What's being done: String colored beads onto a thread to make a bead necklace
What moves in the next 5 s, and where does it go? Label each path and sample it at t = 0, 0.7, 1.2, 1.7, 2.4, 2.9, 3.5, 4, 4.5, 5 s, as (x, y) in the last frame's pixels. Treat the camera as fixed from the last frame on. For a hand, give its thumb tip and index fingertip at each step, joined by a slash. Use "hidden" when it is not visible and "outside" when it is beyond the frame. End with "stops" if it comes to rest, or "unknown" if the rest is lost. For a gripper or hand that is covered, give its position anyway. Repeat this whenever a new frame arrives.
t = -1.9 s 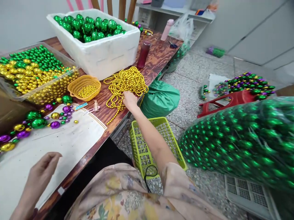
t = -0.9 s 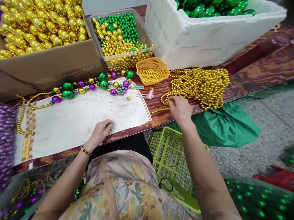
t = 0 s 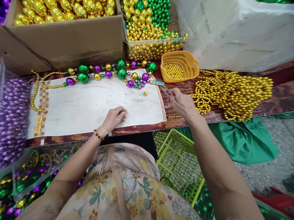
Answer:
small pink thread snips: (166, 90) (138, 111) (136, 109) (136, 110) (120, 111) (112, 106) (162, 95) (157, 93) (160, 93) (160, 93)
thin white thread: hidden hidden hidden (116, 117) (102, 108) (105, 106) hidden hidden (112, 109) (114, 108)
left hand: (126, 112)/(126, 116) (122, 108)/(122, 112) (121, 107)/(121, 110) (120, 107)/(119, 110) (102, 102)/(101, 103) (104, 104)/(104, 105) (166, 141)/(166, 145) (165, 159)/(167, 161) (105, 115)/(108, 112) (109, 113)/(110, 113)
right hand: (169, 95)/(166, 94) (140, 112)/(140, 112) (139, 111)/(139, 108) (139, 112)/(140, 109) (123, 113)/(121, 109) (115, 109)/(115, 109) (163, 97)/(161, 96) (159, 94)/(158, 90) (120, 104)/(117, 105) (121, 105)/(120, 106)

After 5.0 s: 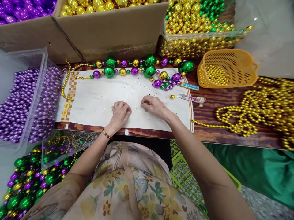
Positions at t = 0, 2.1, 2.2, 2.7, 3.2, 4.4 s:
thin white thread: (136, 108) (173, 111) (181, 112) (177, 115) (180, 122) (164, 131)
long thin beading needle: (152, 90) (152, 90) (152, 90) (152, 90) (152, 90) (161, 91)
left hand: (129, 112)/(130, 112) (140, 113)/(139, 116) (139, 113)/(139, 116) (138, 116)/(137, 119) (151, 92)/(154, 91) (153, 89)/(154, 91)
right hand: (144, 106)/(142, 107) (235, 101)/(238, 106) (244, 103)/(251, 107) (244, 102)/(244, 107) (187, 116)/(188, 116) (169, 124)/(168, 126)

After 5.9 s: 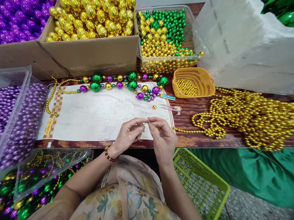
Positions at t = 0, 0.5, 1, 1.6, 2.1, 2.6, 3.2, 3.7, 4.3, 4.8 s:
thin white thread: (148, 123) (147, 123) (147, 123) (146, 124) (139, 119) (148, 136) hidden hidden hidden hidden
long thin beading needle: (144, 123) (142, 124) (142, 124) (144, 128) (125, 123) (142, 137) (160, 122) (156, 116) (137, 116) (136, 115)
small green bead: hidden hidden hidden hidden hidden hidden hidden (140, 92) (129, 97) (129, 98)
left hand: (147, 127)/(149, 122) (145, 127)/(149, 123) (146, 128)/(150, 123) (141, 127)/(149, 125) (129, 123)/(138, 119) (140, 136)/(143, 136) (144, 98)/(145, 99) (143, 94)/(143, 92) (128, 96)/(128, 95) (130, 98)/(129, 95)

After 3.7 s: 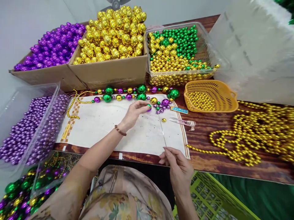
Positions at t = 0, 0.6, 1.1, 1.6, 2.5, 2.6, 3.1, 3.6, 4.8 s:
long thin beading needle: (163, 133) (147, 131) (146, 130) (157, 125) (152, 127) (152, 127) (143, 133) (143, 133) (144, 129)
small green bead: (149, 106) (138, 110) (137, 111) (158, 136) (153, 140) (154, 142) (148, 148) (147, 147) (145, 139)
large purple bead: (148, 109) (148, 109) (148, 109) (148, 109) (137, 115) (138, 117) (136, 113) (136, 113) (140, 120)
left hand: (151, 107)/(152, 105) (136, 110)/(137, 108) (138, 112)/(138, 108) (144, 117)/(145, 113) (139, 118)/(137, 110) (139, 121)/(137, 109) (137, 114)/(136, 107) (135, 112)/(136, 106) (141, 123)/(140, 113)
right hand: (167, 150)/(164, 150) (154, 149)/(151, 146) (154, 148)/(151, 147) (158, 141)/(156, 142) (153, 146)/(152, 145) (153, 148)/(152, 146) (150, 154)/(147, 153) (149, 153)/(146, 152) (146, 145)/(143, 145)

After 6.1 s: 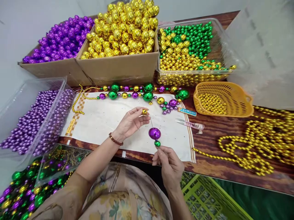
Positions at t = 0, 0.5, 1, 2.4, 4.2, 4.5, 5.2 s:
small green bead: (157, 144) (154, 144) (152, 140) hidden hidden hidden hidden
large purple bead: (155, 133) (151, 133) (149, 130) hidden hidden hidden hidden
small gold bead: (145, 112) (142, 111) (146, 115) (94, 122) (91, 127) (89, 128) (107, 130)
short gold bead strand: (74, 102) (74, 102) (74, 102) (74, 102) (78, 104) (78, 107) (86, 105)
left hand: (144, 110)/(147, 110) (142, 110)/(145, 108) (147, 115)/(148, 111) (98, 124)/(100, 124) (92, 126)/(95, 124) (92, 129)/(94, 125) (114, 112)/(120, 105)
right hand: (159, 149)/(156, 149) (157, 150)/(153, 150) (155, 148)/(155, 141) unknown

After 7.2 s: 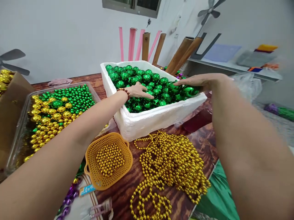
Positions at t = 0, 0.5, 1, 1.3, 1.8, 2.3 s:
pair of large green beads: (144, 93) (149, 84) (101, 146) (105, 156) (106, 143) (106, 143)
handful of large green beads: hidden (182, 87) (145, 115) (113, 148) stops
left hand: (152, 100)/(148, 92) (154, 86)/(147, 80) (108, 173)/(108, 149) (110, 182)/(107, 159) outside/(70, 206) unknown

